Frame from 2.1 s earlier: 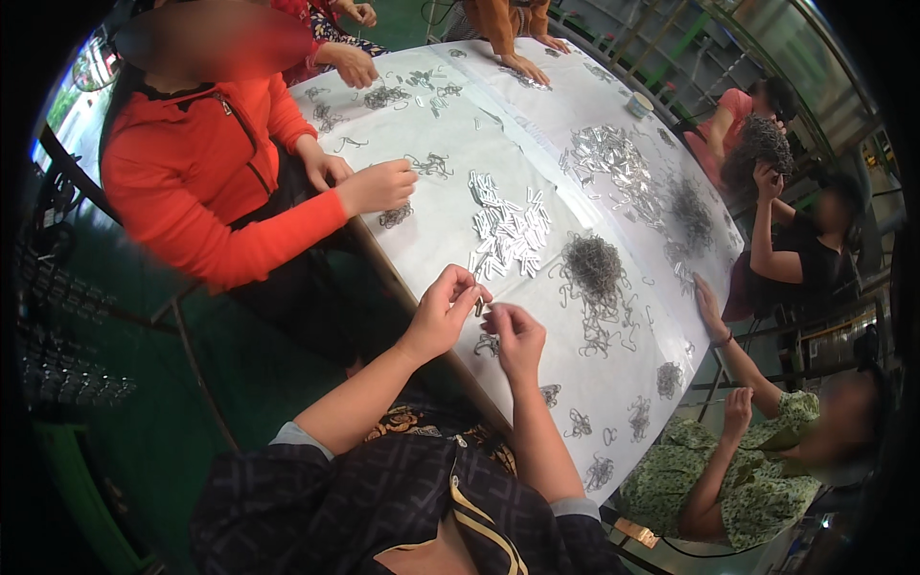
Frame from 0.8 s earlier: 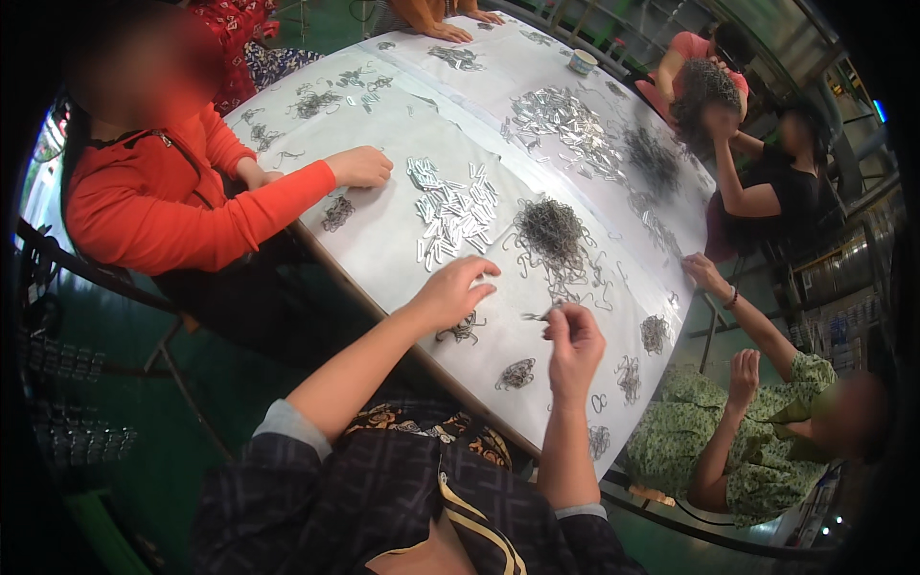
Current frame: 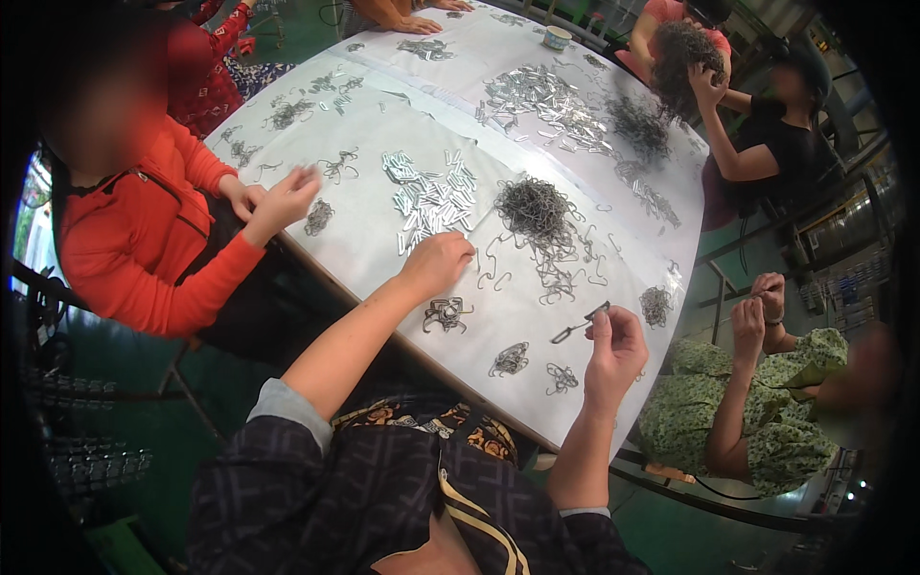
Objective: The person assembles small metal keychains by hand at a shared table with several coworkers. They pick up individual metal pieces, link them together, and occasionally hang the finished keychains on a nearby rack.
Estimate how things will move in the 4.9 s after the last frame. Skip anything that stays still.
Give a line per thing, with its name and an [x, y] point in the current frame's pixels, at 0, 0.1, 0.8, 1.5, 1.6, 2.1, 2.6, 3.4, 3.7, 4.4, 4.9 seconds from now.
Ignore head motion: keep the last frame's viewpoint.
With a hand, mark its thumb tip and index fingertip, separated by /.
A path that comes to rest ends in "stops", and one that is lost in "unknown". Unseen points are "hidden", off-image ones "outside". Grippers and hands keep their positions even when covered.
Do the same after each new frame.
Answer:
linked metal chain: [579, 325] [573, 314] [559, 313] [472, 297] [462, 298] [377, 321] [349, 345] [399, 349] [406, 357] [432, 370] [418, 374]
wire hook: [477, 260] [489, 267] [496, 245] [472, 278] [463, 280] [379, 306] hidden hidden hidden hidden hidden
bunch of flat metal links: [420, 230] [420, 230] [420, 230] [420, 230] [420, 230] [420, 230] [420, 230] [420, 230] [420, 230] [420, 215] [437, 241]
left hand: [470, 262]/[471, 258] [481, 275]/[476, 272] [473, 269]/[472, 268] [461, 295]/[456, 291] [449, 295]/[445, 290] [367, 321]/[372, 314] [342, 344]/[345, 342] [391, 363]/[384, 357] [399, 374]/[393, 367] [455, 249]/[446, 206] [426, 272]/[436, 256]
right hand: [599, 313]/[601, 313] [592, 311]/[595, 311] [570, 305]/[573, 305] [479, 301]/[484, 296] [471, 303]/[475, 295] [442, 274]/[447, 268] [432, 248]/[435, 246] [409, 349]/[409, 344] [414, 359]/[414, 354] [437, 375]/[436, 368] [426, 381]/[427, 372]

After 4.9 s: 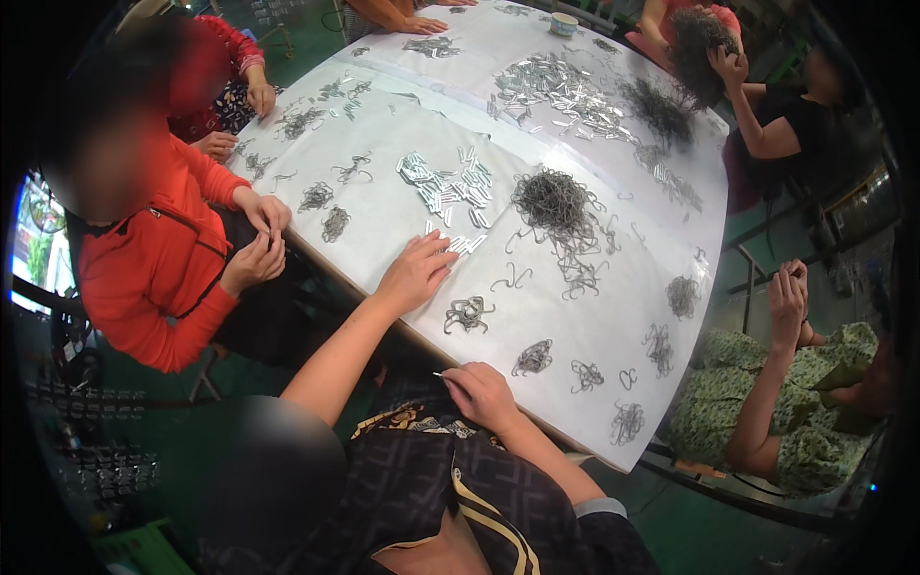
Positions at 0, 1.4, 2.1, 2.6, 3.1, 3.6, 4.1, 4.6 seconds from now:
bunch of flat metal links: [454, 240] [434, 250] stops
wire hook: hidden [515, 274] [490, 268] [437, 365] hidden hidden hidden hidden
flat metal link: hidden hidden hidden hidden hidden [484, 253] [442, 342] hidden
left hand: [445, 272]/[454, 255] [509, 301]/[508, 300] [483, 276]/[478, 275] [430, 364]/[425, 363] [428, 370]/[425, 367] [426, 372]/[425, 369] [434, 368]/[430, 361] [437, 337]/[437, 329]
right hand: [448, 382]/[449, 373] [443, 383]/[444, 374] [448, 380]/[448, 373] [448, 374]/[448, 371] [486, 304]/[484, 290] [484, 255]/[486, 248] [441, 344]/[445, 343] [448, 374]/[450, 367]

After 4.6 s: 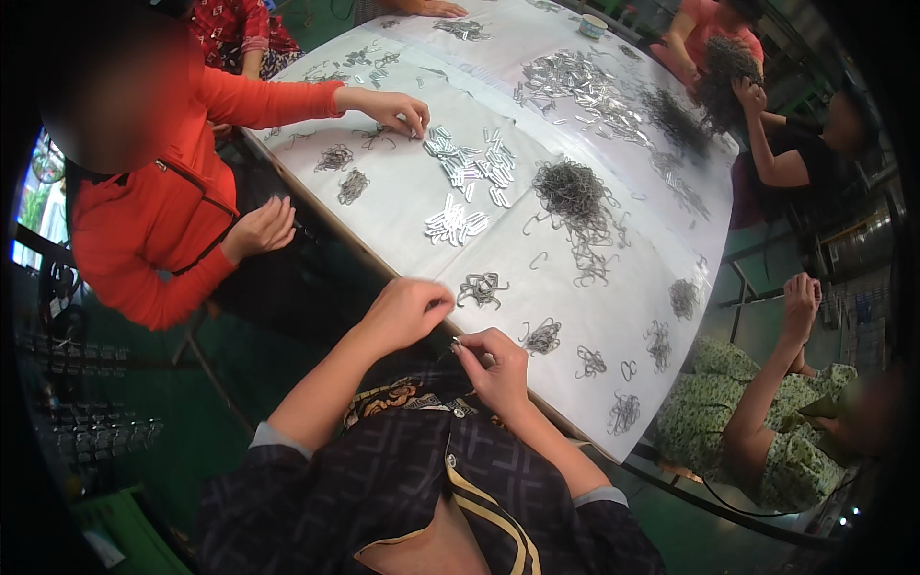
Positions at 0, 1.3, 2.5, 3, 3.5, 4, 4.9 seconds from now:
flat metal link: hidden hidden [483, 234] [466, 305] [466, 332] hidden hidden
left hand: [449, 310]/[450, 302] [457, 340]/[451, 340] [442, 352]/[449, 344] [446, 345]/[448, 340] [456, 356]/[452, 346] [505, 254]/[502, 250] [513, 203]/[508, 203]
right hand: [459, 347]/[462, 341] [465, 353]/[481, 326] [486, 232]/[489, 227] [468, 299]/[468, 295] [469, 340]/[471, 337] [464, 354]/[468, 351] [461, 357]/[463, 352]

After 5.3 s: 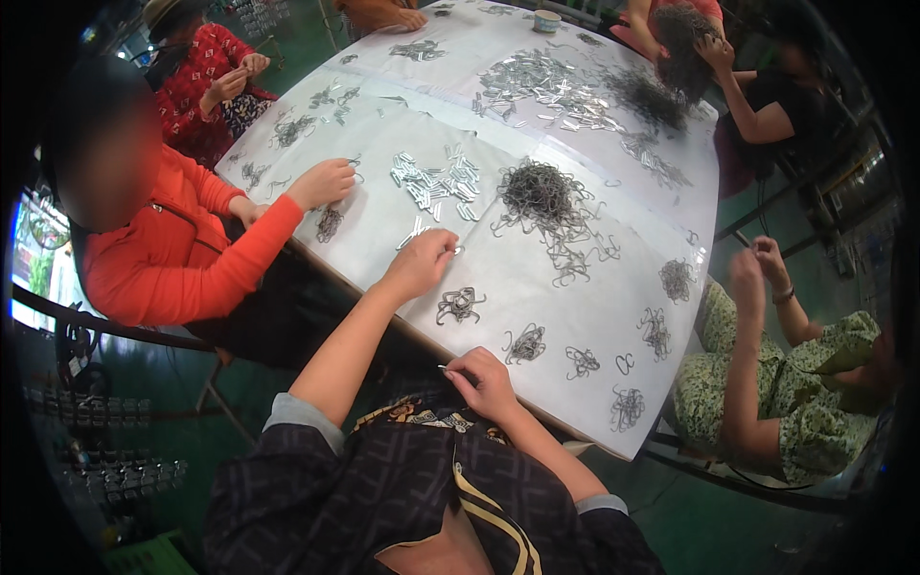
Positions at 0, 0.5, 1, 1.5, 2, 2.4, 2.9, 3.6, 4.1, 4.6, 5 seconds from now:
linked metal chain: [444, 368] [450, 365] [441, 365] [428, 358] [424, 358] [432, 347] [433, 357] [439, 368] [428, 367] stops
wire hook: [459, 249] [438, 290] [435, 354] hidden hidden hidden hidden hidden hidden hidden hidden
flat metal link: hidden hidden hidden hidden [454, 260] [431, 330] [433, 353] hidden hidden hidden hidden
tangle of wire hooks: hidden hidden hidden hidden hidden hidden hidden [566, 283] [510, 281] stops
left hand: [449, 252]/[450, 245] [430, 302]/[427, 299] [433, 359]/[427, 359] [423, 362]/[421, 360] [423, 364]/[419, 361] [426, 358]/[423, 351] [422, 361]/[421, 349] [550, 294]/[563, 291] [489, 258]/[492, 255] [472, 286]/[472, 285] [481, 275]/[479, 273]
right hand: [450, 374]/[452, 370] [453, 369]/[455, 365] [449, 371]/[450, 366] [465, 291]/[462, 281] [454, 265]/[457, 263] [434, 335]/[435, 333] [442, 361]/[442, 356] [442, 374]/[439, 365] stops

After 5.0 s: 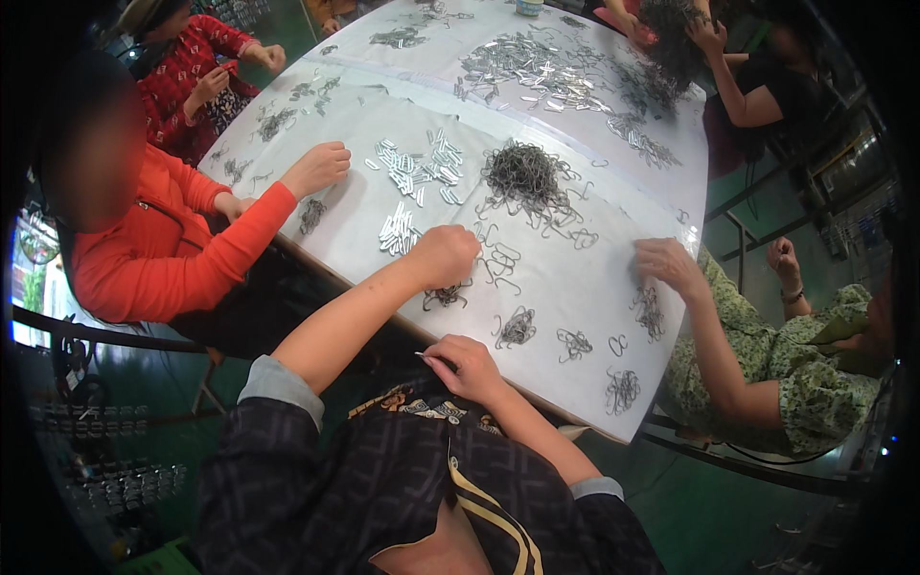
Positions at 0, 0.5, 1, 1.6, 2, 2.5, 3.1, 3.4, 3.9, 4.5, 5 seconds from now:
linked metal chain: [420, 355] [432, 351] [433, 356] [430, 355] [427, 352] [413, 352] [418, 333] [428, 337] [436, 354] [439, 356] [431, 350]
tangle of wire hooks: [499, 260] [494, 259] [494, 259] [494, 259] [494, 259] [494, 259] [494, 259] [494, 259] [494, 259] [497, 255] [484, 245]
wire hook: hidden [425, 322] [427, 348] [426, 350] hidden hidden hidden hidden hidden hidden hidden
flat metal link: hidden hidden hidden hidden hidden [433, 230] [421, 310] [428, 329] hidden hidden hidden
left hand: [467, 260]/[465, 257] [424, 334]/[424, 333] [425, 355]/[425, 352] [420, 355]/[422, 352] [415, 352]/[418, 349] [412, 357]/[409, 352] [409, 341]/[408, 336] [422, 354]/[418, 348] [462, 278]/[464, 275] [476, 265]/[474, 260] [448, 251]/[445, 247]
right hand: [429, 361]/[430, 357] [437, 359]/[436, 353] [440, 361]/[438, 358] [435, 361]/[431, 356] [435, 355]/[437, 354] [429, 238]/[434, 231] [422, 312]/[424, 318] [432, 333]/[433, 332] [440, 356]/[442, 352] [444, 359]/[446, 355] [435, 354]/[438, 350]

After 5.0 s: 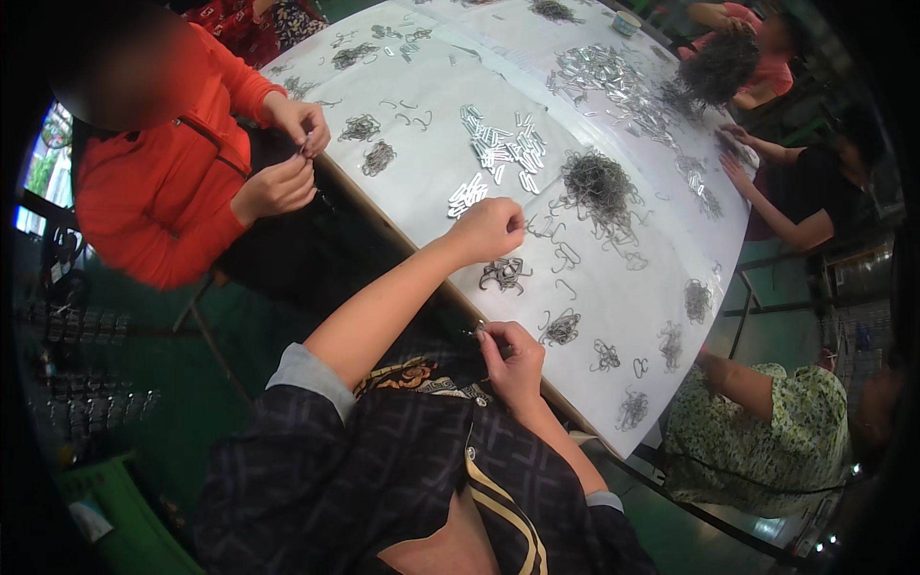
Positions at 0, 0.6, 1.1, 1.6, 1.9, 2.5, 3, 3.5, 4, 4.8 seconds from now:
linked metal chain: [477, 329] [471, 332] [480, 338] [466, 336] [464, 336] [469, 335] [476, 323] [470, 324] [451, 313] [469, 314]
wire hook: hidden hidden hidden hidden hidden [527, 232] [475, 310] [472, 311] hidden hidden
flat metal link: hidden hidden hidden hidden hidden hidden hidden hidden [478, 218] [477, 293]
left hand: [515, 235]/[511, 231] [520, 233]/[518, 228] [560, 277]/[558, 275] [453, 145]/[450, 145] [517, 233]/[510, 229] [521, 232]/[514, 232] [469, 318]/[468, 318] [461, 318]/[464, 315] [442, 308]/[446, 305] [462, 319]/[459, 311]
right hand: [481, 334]/[485, 331] [473, 338]/[477, 332] [477, 342]/[482, 336] [468, 340]/[471, 334] [467, 341]/[471, 336] [471, 338]/[475, 333] [479, 333]/[483, 328] [483, 327]/[485, 317] [474, 229]/[481, 221] [481, 298]/[478, 296]

